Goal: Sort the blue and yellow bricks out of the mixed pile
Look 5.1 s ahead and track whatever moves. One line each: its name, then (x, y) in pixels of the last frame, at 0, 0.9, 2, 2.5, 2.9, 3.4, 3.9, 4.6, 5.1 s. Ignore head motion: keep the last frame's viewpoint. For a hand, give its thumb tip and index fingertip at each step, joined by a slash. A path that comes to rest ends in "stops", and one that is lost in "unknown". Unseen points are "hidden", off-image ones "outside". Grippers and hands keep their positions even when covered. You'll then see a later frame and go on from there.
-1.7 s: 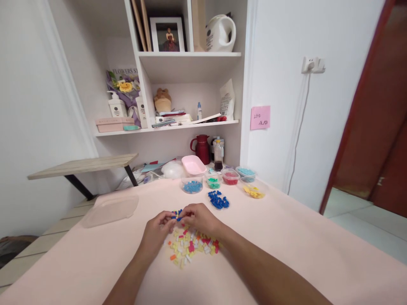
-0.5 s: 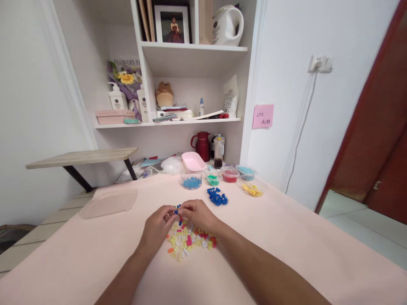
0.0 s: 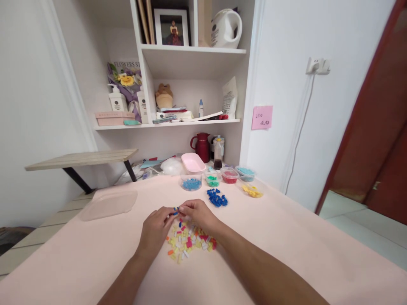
small dark blue brick: (176, 209) (221, 180) hidden hidden hidden hidden hidden hidden hidden
small dark blue brick: hidden hidden (188, 196) (222, 187) (222, 187) hidden hidden hidden hidden
small dark blue brick: (180, 225) (180, 225) (180, 225) (180, 225) (180, 225) (180, 225) (180, 225) (206, 197) (220, 183)
left hand: (175, 216)/(176, 215) (169, 211)/(166, 212) (170, 212)/(169, 205) (149, 208)/(148, 205) (149, 208)/(149, 206) (150, 208)/(150, 205) (151, 208)/(152, 206) stops
right hand: (180, 209)/(178, 217) (223, 182)/(218, 180) (190, 199)/(188, 199) (223, 186)/(221, 186) (223, 186)/(221, 188) (223, 183)/(219, 184) (179, 223)/(172, 225) (183, 224)/(180, 226) (222, 182)/(220, 184)

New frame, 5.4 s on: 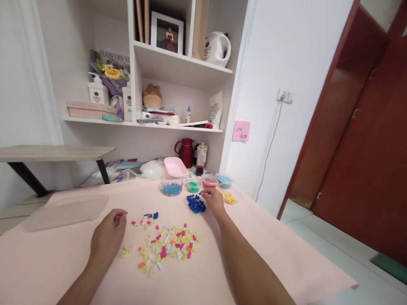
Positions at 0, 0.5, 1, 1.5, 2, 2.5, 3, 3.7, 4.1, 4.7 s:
small dark blue brick: hidden hidden hidden hidden (163, 223) (167, 227) (167, 220) (202, 194) hidden hidden
left hand: (124, 217)/(126, 217) (122, 217)/(125, 217) (130, 215)/(133, 210) (142, 228)/(151, 218) (141, 226)/(152, 223) (143, 229)/(152, 224) (143, 227)/(151, 226) (143, 224)/(148, 225) (143, 223)/(148, 225) (146, 228)/(152, 226)
right hand: (202, 193)/(201, 194) (203, 197)/(201, 199) (199, 192)/(194, 192) (161, 222)/(154, 211) (167, 219)/(160, 220) (173, 226)/(164, 225) (172, 223)/(166, 221) (203, 193)/(201, 196) (204, 189)/(200, 189) (162, 226)/(158, 223)

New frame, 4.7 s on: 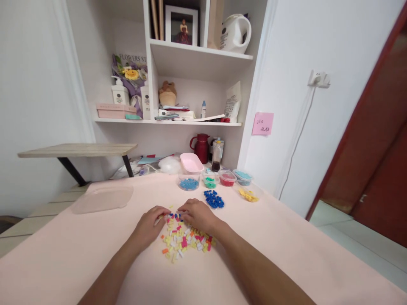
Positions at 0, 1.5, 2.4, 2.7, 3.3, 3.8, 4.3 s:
small dark blue brick: (181, 219) (181, 219) (183, 217) (185, 211) (215, 186) hidden hidden
left hand: (167, 218)/(172, 216) (160, 208)/(161, 210) (160, 207)/(162, 210) (160, 207)/(161, 210) (158, 207)/(160, 209) (159, 209)/(162, 210) (161, 216)/(171, 214)
right hand: (181, 217)/(177, 214) (219, 189)/(216, 188) (186, 218)/(181, 219) (188, 212)/(184, 212) (215, 186)/(212, 187) (218, 183)/(214, 183) (182, 216)/(172, 213)

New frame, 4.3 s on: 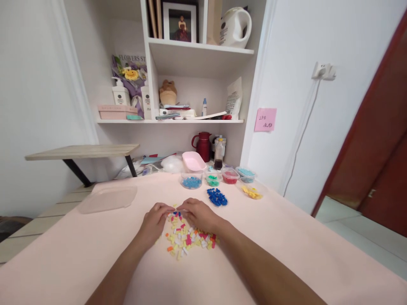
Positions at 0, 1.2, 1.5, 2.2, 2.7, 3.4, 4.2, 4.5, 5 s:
small dark blue brick: (180, 214) (183, 214) (193, 196) (217, 190) hidden hidden hidden hidden hidden
small dark blue brick: (176, 213) (176, 213) (176, 213) (176, 213) (176, 213) (176, 213) (192, 206) (192, 206) (195, 203)
left hand: (165, 215)/(175, 212) (163, 213)/(171, 214) (163, 212)/(171, 213) (163, 212)/(169, 212) (161, 214)/(170, 213) (162, 217)/(174, 215) (161, 214)/(169, 216) (160, 214)/(168, 215) (157, 212)/(165, 212)
right hand: (185, 214)/(176, 212) (185, 217)/(182, 216) (197, 200)/(193, 198) (220, 191)/(217, 190) (212, 187)/(207, 187) (192, 215)/(182, 214) (198, 205)/(191, 204) (196, 207)/(190, 208) (200, 203)/(196, 203)

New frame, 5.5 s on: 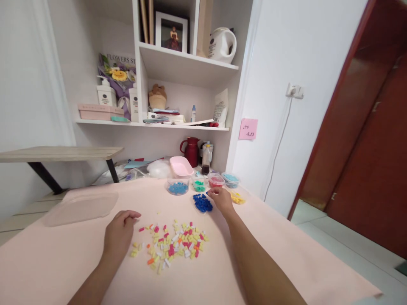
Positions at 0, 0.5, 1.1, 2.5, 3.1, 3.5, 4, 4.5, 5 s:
pile of mixed colored bricks: (173, 244) (173, 244) (173, 244) (173, 245) (155, 242) (145, 244) (148, 231) (159, 231) (156, 230)
left hand: (131, 220)/(139, 217) (130, 221)/(138, 217) (142, 215)/(146, 210) (160, 228)/(164, 218) (143, 213)/(150, 211) (123, 207)/(141, 206) (125, 206)/(141, 210) (145, 213)/(150, 211) (128, 207)/(142, 207)
right hand: (210, 193)/(209, 195) (211, 189)/(208, 190) (179, 211)/(173, 204) (201, 263)/(190, 224) (160, 253)/(161, 217) (152, 263)/(142, 238) (150, 242)/(143, 226) (162, 247)/(167, 214) (169, 206)/(163, 199)

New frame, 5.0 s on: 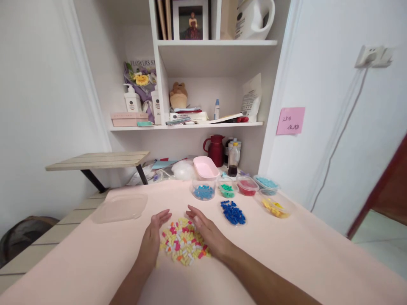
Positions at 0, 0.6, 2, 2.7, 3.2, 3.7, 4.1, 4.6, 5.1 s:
pile of mixed colored bricks: (183, 241) (185, 242) (189, 243) (188, 243) (190, 246) (185, 248) (179, 247) (173, 243) (169, 240)
left hand: (155, 215)/(168, 212) (144, 225)/(148, 221) (178, 214)/(186, 215) (176, 213)/(184, 217) (182, 218)/(189, 215) (169, 212)/(179, 214) (168, 211)/(182, 214) (156, 210)/(175, 212) (154, 210)/(171, 211)
right hand: (196, 217)/(189, 207) (205, 209)/(194, 203) (195, 215)/(188, 203) (210, 204)/(199, 203) (197, 219)/(188, 207) (205, 289)/(191, 228) (182, 270)/(174, 226) (167, 280)/(159, 248) (172, 253)/(169, 235)

